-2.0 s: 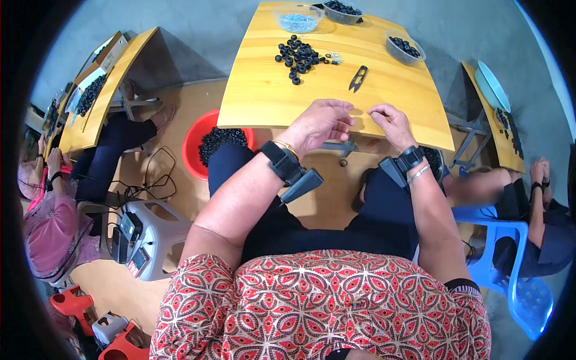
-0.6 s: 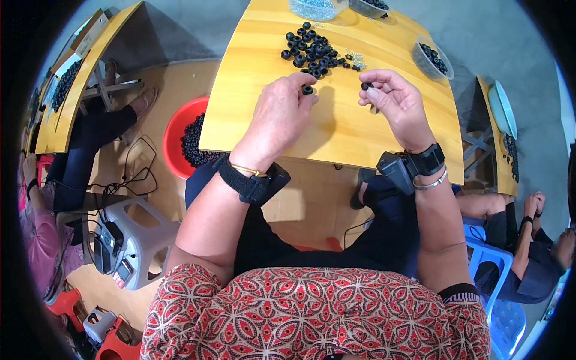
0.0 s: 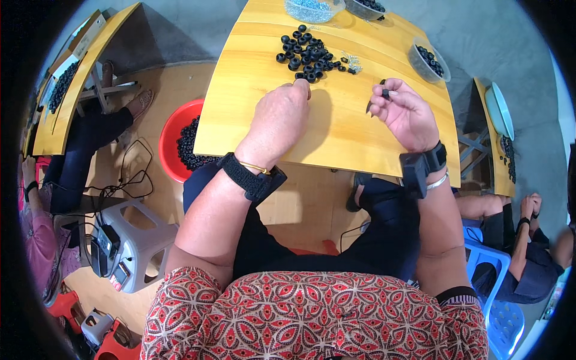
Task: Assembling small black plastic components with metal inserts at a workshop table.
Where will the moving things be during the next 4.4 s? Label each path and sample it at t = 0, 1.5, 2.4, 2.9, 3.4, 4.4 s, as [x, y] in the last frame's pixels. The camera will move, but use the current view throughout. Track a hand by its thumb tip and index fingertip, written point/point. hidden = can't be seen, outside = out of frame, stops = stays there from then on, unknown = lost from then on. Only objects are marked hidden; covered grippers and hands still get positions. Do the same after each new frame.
round black plastic housing: [309, 93] [338, 113] [338, 94] [339, 90] [338, 92] [348, 102]
small black plastic plunger: [385, 94] hidden hidden [402, 108] [402, 110] hidden
small metal spring: hidden [371, 77] [373, 83] [374, 103] [373, 104] [360, 107]
left hand: [302, 105]/[301, 94] [338, 105]/[348, 110] [330, 90]/[347, 87] [339, 98]/[341, 76] [334, 93]/[344, 74] [344, 103]/[353, 93]
right hand: [394, 93]/[387, 84] [375, 72]/[375, 68] [376, 88]/[375, 87] [382, 108]/[383, 105] [381, 110]/[382, 107] [373, 113]/[376, 106]

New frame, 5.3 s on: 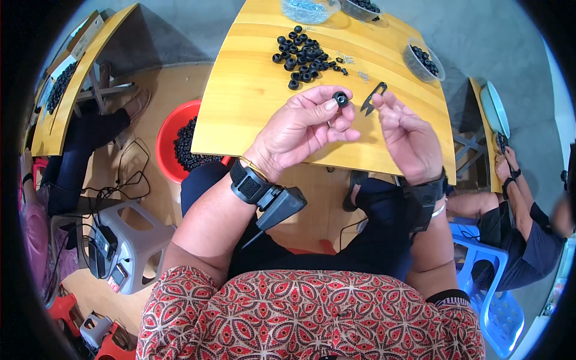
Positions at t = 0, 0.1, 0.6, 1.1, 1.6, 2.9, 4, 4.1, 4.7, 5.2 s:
round black plastic housing: [340, 99] [341, 99] [343, 106] [349, 113] [338, 100] [347, 103] [348, 102] [347, 102] [347, 102] [350, 110]
small black plastic plunger: hidden hidden [372, 107] [358, 115] [351, 102] [369, 104] [361, 101] [360, 101] [360, 104] [358, 114]
left hand: [331, 99]/[350, 93] [334, 99]/[351, 94] [333, 104]/[348, 104] [343, 109]/[357, 109] [331, 97]/[346, 98] [339, 102]/[353, 97] [341, 102]/[355, 97] [342, 103]/[354, 97] [342, 105]/[351, 97] [346, 110]/[355, 103]
right hand: [399, 105]/[388, 93] [400, 105]/[390, 100] [381, 107]/[375, 85] [361, 119]/[350, 86] [369, 110]/[371, 92] [377, 105]/[369, 103] [363, 105]/[366, 100] [362, 105]/[366, 101] [362, 108]/[366, 105] [363, 116]/[364, 117]

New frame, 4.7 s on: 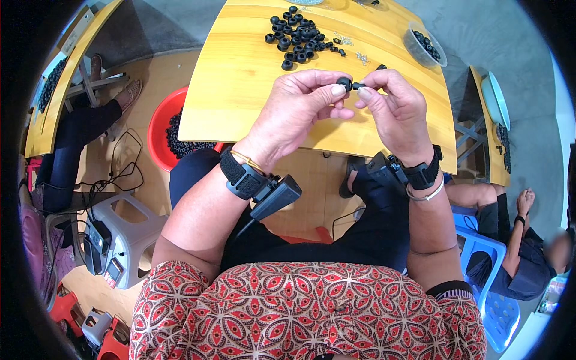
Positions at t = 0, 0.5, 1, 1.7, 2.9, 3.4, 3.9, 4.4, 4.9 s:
round black plastic housing: [344, 84] [347, 92] [349, 98] [349, 97] [353, 100] [371, 94] [360, 96] [353, 91] [353, 95]
small black plastic plunger: [358, 85] [356, 97] [358, 102] [357, 105] hidden [374, 104] [365, 105] [358, 100] [359, 103]
left hand: [339, 87]/[349, 78] [343, 91]/[353, 85] [345, 95]/[357, 94] [349, 98]/[358, 108] [342, 94]/[350, 108] [355, 143]/[352, 66] [337, 75]/[350, 93] [340, 83]/[349, 94] [342, 90]/[353, 93]
right hand: [360, 90]/[365, 87] [362, 98]/[362, 100] [361, 102]/[363, 98] [363, 105]/[347, 89] [344, 115]/[344, 94] [358, 115]/[360, 86] [353, 112]/[350, 83] [350, 102]/[359, 89] [358, 107]/[361, 113]

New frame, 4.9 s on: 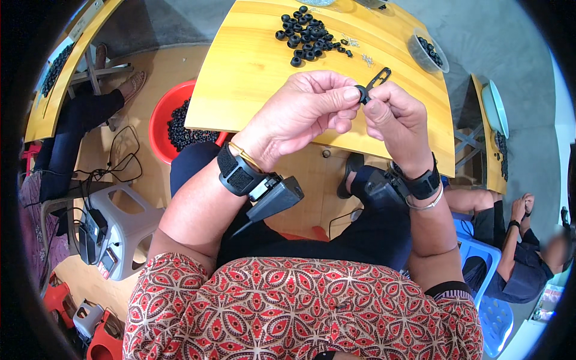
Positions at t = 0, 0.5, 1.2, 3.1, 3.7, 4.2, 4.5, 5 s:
round black plastic housing: [361, 93] [363, 95] [366, 97] [361, 98] [357, 104] [355, 105] [356, 98] [356, 94]
left hand: [351, 87]/[360, 91] [352, 88]/[361, 99] [361, 94]/[371, 104] [350, 88]/[358, 105] [351, 97]/[357, 110] [348, 90]/[358, 102] [350, 91]/[357, 103] [349, 88]/[362, 95]
right hand: [365, 104]/[367, 110] [380, 98]/[363, 103] [384, 104]/[350, 87] [369, 110]/[349, 87] [348, 116]/[345, 94] [346, 110]/[360, 97] [355, 104]/[363, 102] [361, 104]/[367, 99]

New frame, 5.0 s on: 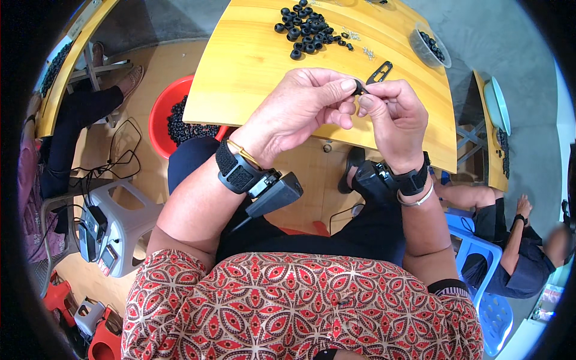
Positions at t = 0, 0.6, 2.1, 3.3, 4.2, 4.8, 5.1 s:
round black plastic housing: [357, 87] [358, 92] [356, 97] [364, 96] [367, 83] [363, 77] [360, 80]
small black plastic plunger: [364, 93] [363, 98] hidden [370, 106] [371, 92] [371, 84] [369, 86]
left hand: [350, 80]/[363, 88] [351, 82]/[360, 92] [357, 94]/[368, 108] [385, 144]/[389, 75] [361, 85]/[371, 55] [363, 87]/[375, 59] [354, 78]/[362, 60]
right hand: [362, 97]/[368, 92] [362, 102]/[370, 99] [346, 111]/[348, 90] [364, 109]/[352, 87] [366, 88]/[358, 76] [369, 87]/[358, 72] [363, 89]/[362, 70]

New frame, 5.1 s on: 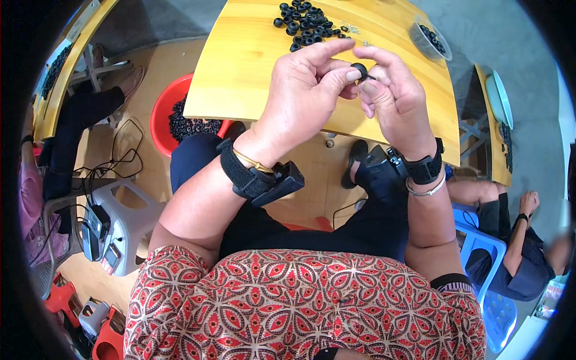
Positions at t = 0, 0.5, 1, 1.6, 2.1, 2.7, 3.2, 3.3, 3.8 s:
small black plastic plunger: [368, 77] [369, 79] [375, 80] [368, 80] [369, 81] [369, 87] stops
left hand: [352, 70]/[360, 52] [353, 73]/[362, 66] [358, 75]/[365, 72] [353, 74]/[361, 70] [356, 78]/[361, 68] [358, 82]/[362, 75] [357, 85]/[362, 78] [355, 83]/[361, 78] [348, 75]/[359, 81]
right hand: [362, 81]/[361, 62] [366, 83]/[374, 76] [371, 84]/[378, 81] [372, 86]/[371, 77] [371, 83]/[373, 78] [372, 89]/[375, 88] stops

